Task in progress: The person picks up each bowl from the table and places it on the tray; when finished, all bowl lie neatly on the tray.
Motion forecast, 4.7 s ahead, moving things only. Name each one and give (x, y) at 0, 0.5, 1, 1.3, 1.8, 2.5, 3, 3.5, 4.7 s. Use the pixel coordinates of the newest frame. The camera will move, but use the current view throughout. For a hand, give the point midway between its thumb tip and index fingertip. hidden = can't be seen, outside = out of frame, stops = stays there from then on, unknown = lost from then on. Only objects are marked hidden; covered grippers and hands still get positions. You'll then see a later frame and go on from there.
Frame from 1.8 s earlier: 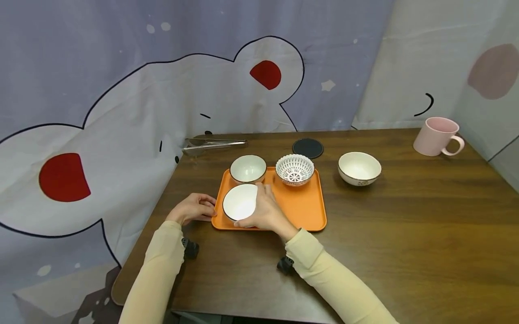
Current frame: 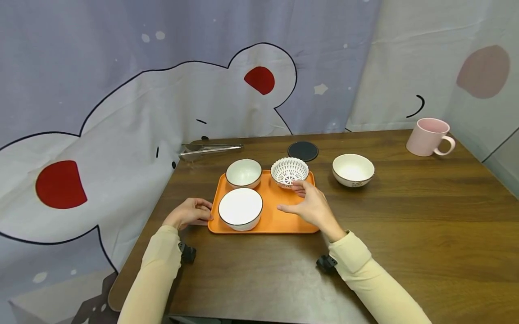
right hand: (283, 195) (295, 188) (308, 179) (315, 176) (330, 170) (353, 168) stops

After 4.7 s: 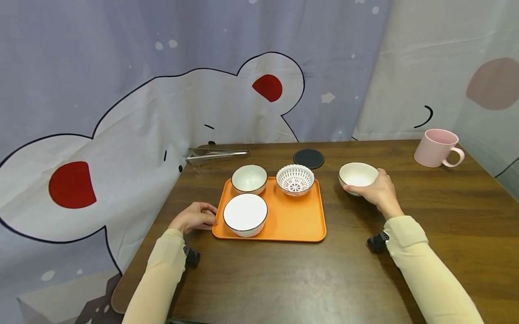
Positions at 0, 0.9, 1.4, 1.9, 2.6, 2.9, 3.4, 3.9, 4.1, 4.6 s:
cream patterned bowl with thin dark rim: (359, 178) (351, 181) (342, 185) (335, 190) (327, 198) (325, 200) (315, 206) (306, 212) (302, 214) (297, 216)
right hand: (357, 177) (349, 181) (341, 184) (334, 191) (326, 199) (324, 200) (314, 207) (306, 213) (301, 215) (296, 218)

